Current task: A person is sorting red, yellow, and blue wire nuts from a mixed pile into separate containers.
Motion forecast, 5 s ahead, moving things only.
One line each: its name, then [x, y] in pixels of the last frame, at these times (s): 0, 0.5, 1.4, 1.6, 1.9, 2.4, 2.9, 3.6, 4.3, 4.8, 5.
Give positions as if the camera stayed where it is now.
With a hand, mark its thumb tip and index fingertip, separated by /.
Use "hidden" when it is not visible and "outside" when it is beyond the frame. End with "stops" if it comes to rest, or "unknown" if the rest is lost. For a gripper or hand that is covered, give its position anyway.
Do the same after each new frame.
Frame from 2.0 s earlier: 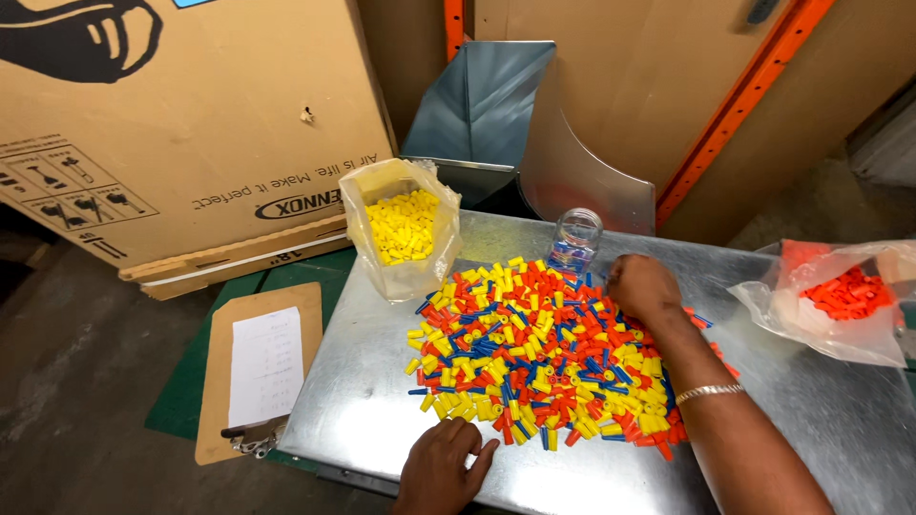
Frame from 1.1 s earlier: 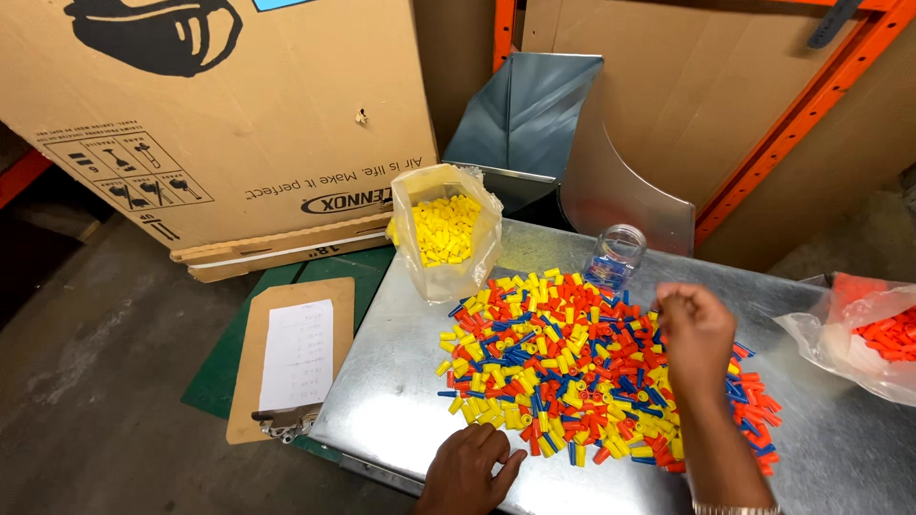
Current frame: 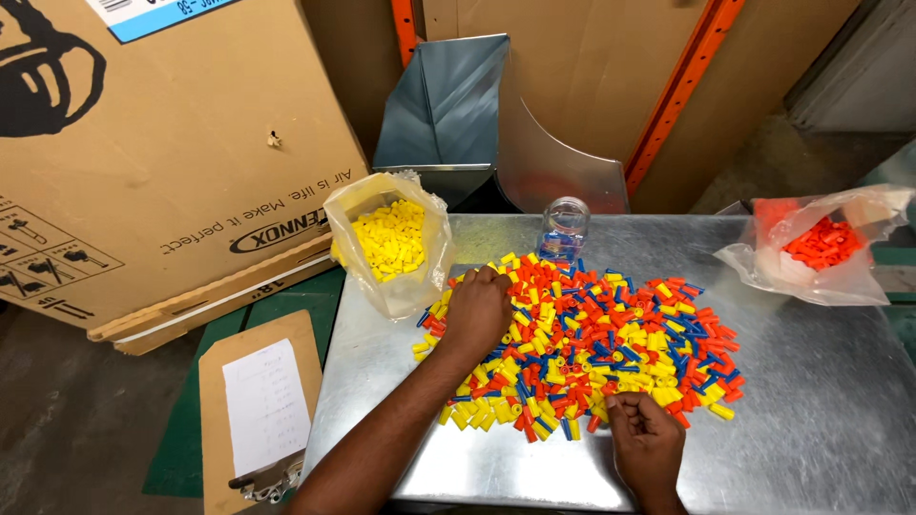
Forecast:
red wire nut: hidden hidden hidden hidden hidden [579, 257] [792, 261] hidden hidden hidden hidden
yellow wire nut: hidden hidden hidden hidden hidden hidden hidden hidden [524, 256] [540, 263] [461, 251]
left hand: [506, 297]/[507, 284] [645, 283]/[639, 277] [645, 244]/[641, 236] [578, 257]/[572, 251] [560, 266]/[549, 257] [572, 254]/[572, 258] [790, 256]/[783, 257] [673, 286]/[663, 281] [523, 257]/[517, 252] [532, 263]/[540, 264] [463, 256]/[460, 253]
right hand: [609, 403]/[609, 403] [615, 421]/[613, 428] [621, 438]/[628, 447] [620, 439]/[628, 449] [624, 440]/[628, 447] [624, 438]/[627, 445] [622, 436]/[628, 443] [616, 437]/[622, 444] stops

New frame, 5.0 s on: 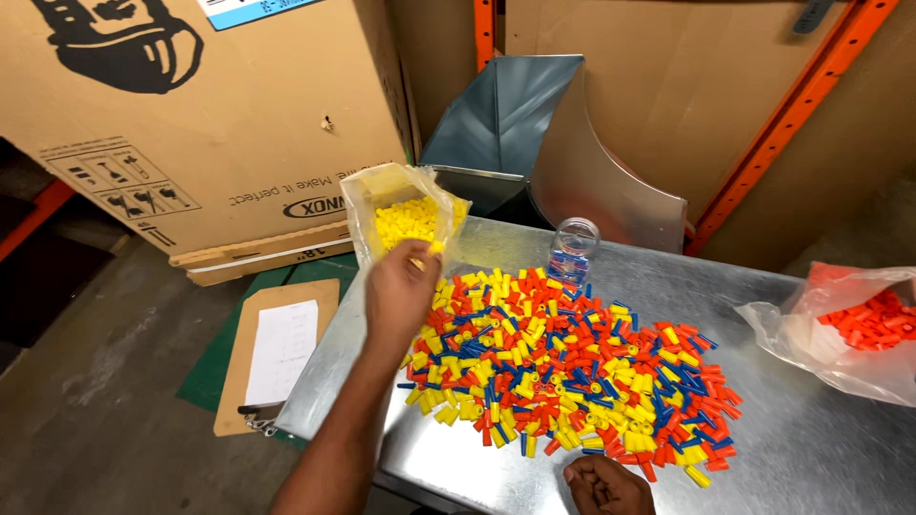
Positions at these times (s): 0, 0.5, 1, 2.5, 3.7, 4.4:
left hand: [436, 252]/[438, 250] [458, 257]/[459, 244] [487, 288]/[491, 266] [405, 235]/[403, 228] [414, 315]/[417, 307] [402, 243]/[386, 217]

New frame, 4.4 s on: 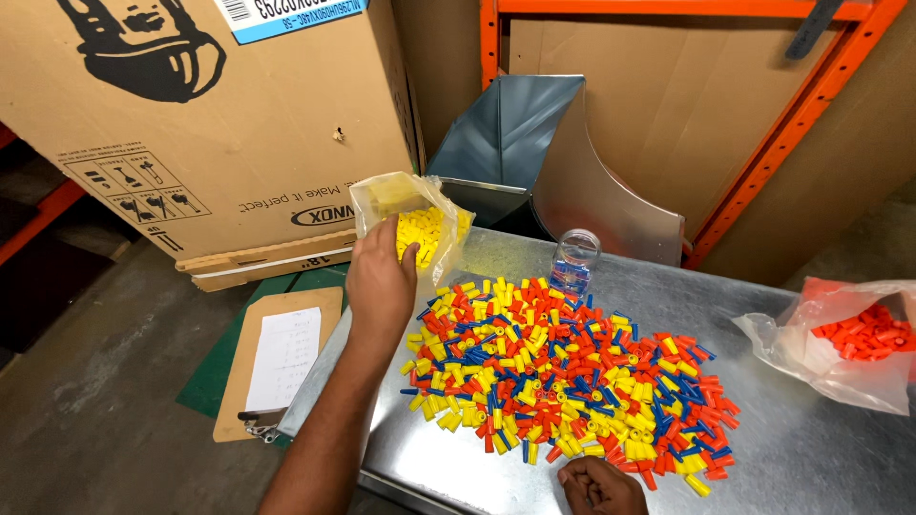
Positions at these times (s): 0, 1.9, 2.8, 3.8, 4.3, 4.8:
left hand: [413, 248]/[398, 223] [583, 315]/[577, 306] [575, 317]/[572, 306] [859, 336]/[878, 328] [702, 342]/[707, 327] [532, 271]/[529, 261]
right hand: [562, 478]/[562, 482] [763, 513]/outside [573, 473]/[571, 464] [546, 492]/[552, 494] stops

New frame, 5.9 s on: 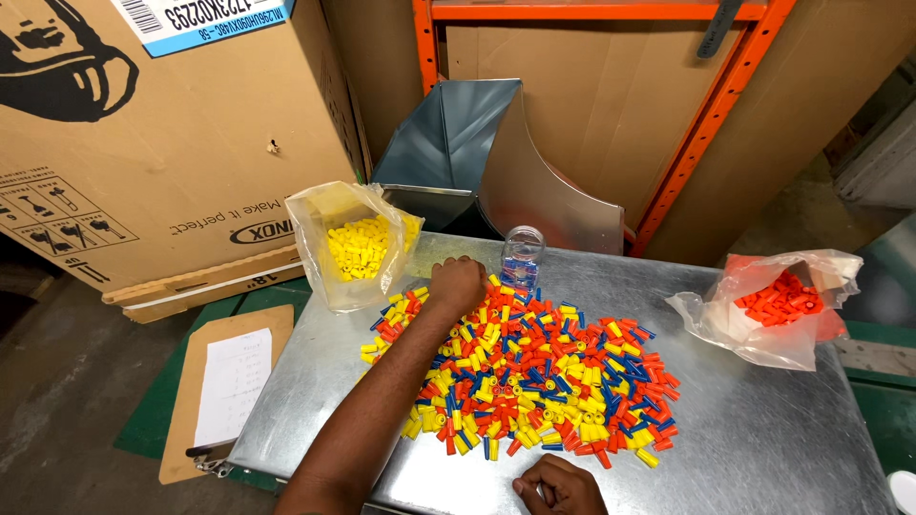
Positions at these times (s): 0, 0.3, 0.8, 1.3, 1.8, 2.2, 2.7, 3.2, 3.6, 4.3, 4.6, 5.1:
red wire nut: hidden hidden [602, 313] [774, 303] hidden hidden hidden hidden hidden hidden hidden hidden
yellow wire nut: [494, 279] [494, 279] [494, 279] [494, 279] [494, 279] [494, 279] [494, 279] [477, 257] hidden hidden hidden hidden
left hand: [487, 283]/[483, 278] [487, 283]/[482, 276] [600, 309]/[602, 320] [771, 312]/[764, 302] [546, 277]/[563, 288] [462, 234]/[477, 233] [493, 265]/[496, 262] [474, 268]/[473, 259] [356, 238]/[337, 226] [395, 269]/[402, 273] [461, 281]/[461, 262] [455, 284]/[453, 277]

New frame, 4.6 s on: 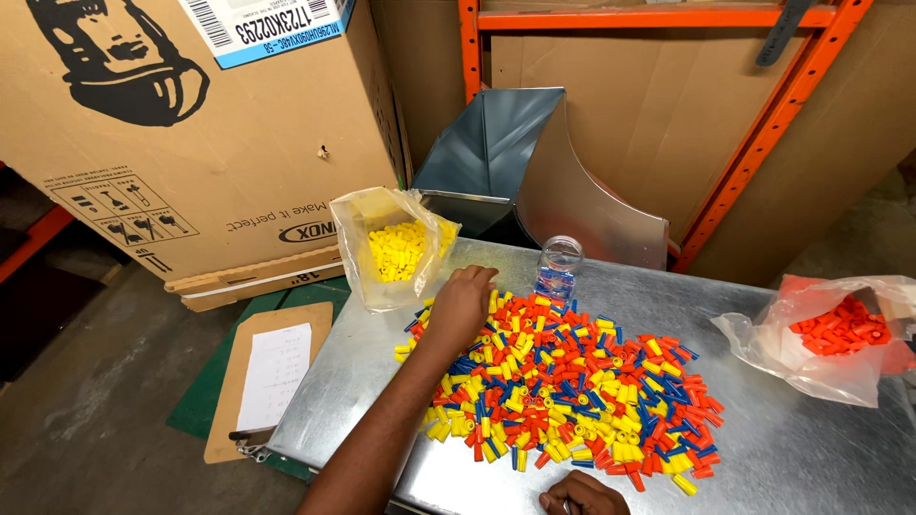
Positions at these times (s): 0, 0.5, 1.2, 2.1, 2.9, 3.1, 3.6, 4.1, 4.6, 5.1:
blue wire nut: hidden hidden hidden hidden [508, 275] [520, 266] [562, 241] hidden hidden hidden
left hand: [496, 290]/[497, 271] [490, 292]/[489, 285] [407, 250]/[401, 238] [515, 291]/[504, 286] [508, 269]/[507, 280] [515, 255]/[519, 262] [564, 240]/[562, 238] [533, 286]/[530, 285] [538, 303]/[533, 300] [527, 286]/[522, 283]

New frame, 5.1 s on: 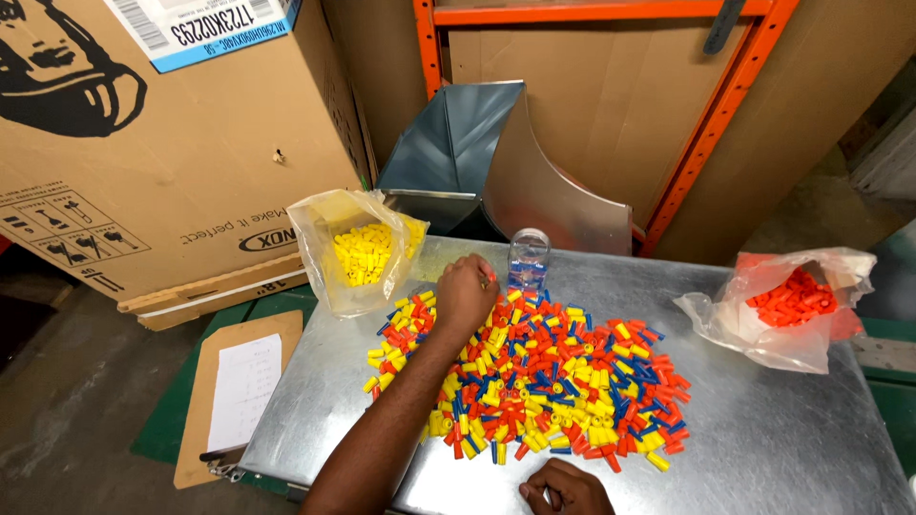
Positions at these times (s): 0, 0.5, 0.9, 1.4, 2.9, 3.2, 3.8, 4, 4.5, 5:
red wire nut: [490, 276] [499, 259] [500, 264] [501, 263] [507, 266] [506, 260] [684, 329] hidden hidden hidden
left hand: [495, 280]/[491, 277] [493, 262]/[496, 262] [493, 266]/[496, 264] [497, 264]/[498, 263] [503, 267]/[502, 261] [503, 264]/[499, 254] [688, 330]/[686, 321] [760, 315]/[781, 298] [582, 309]/[581, 296] [500, 292]/[489, 284]

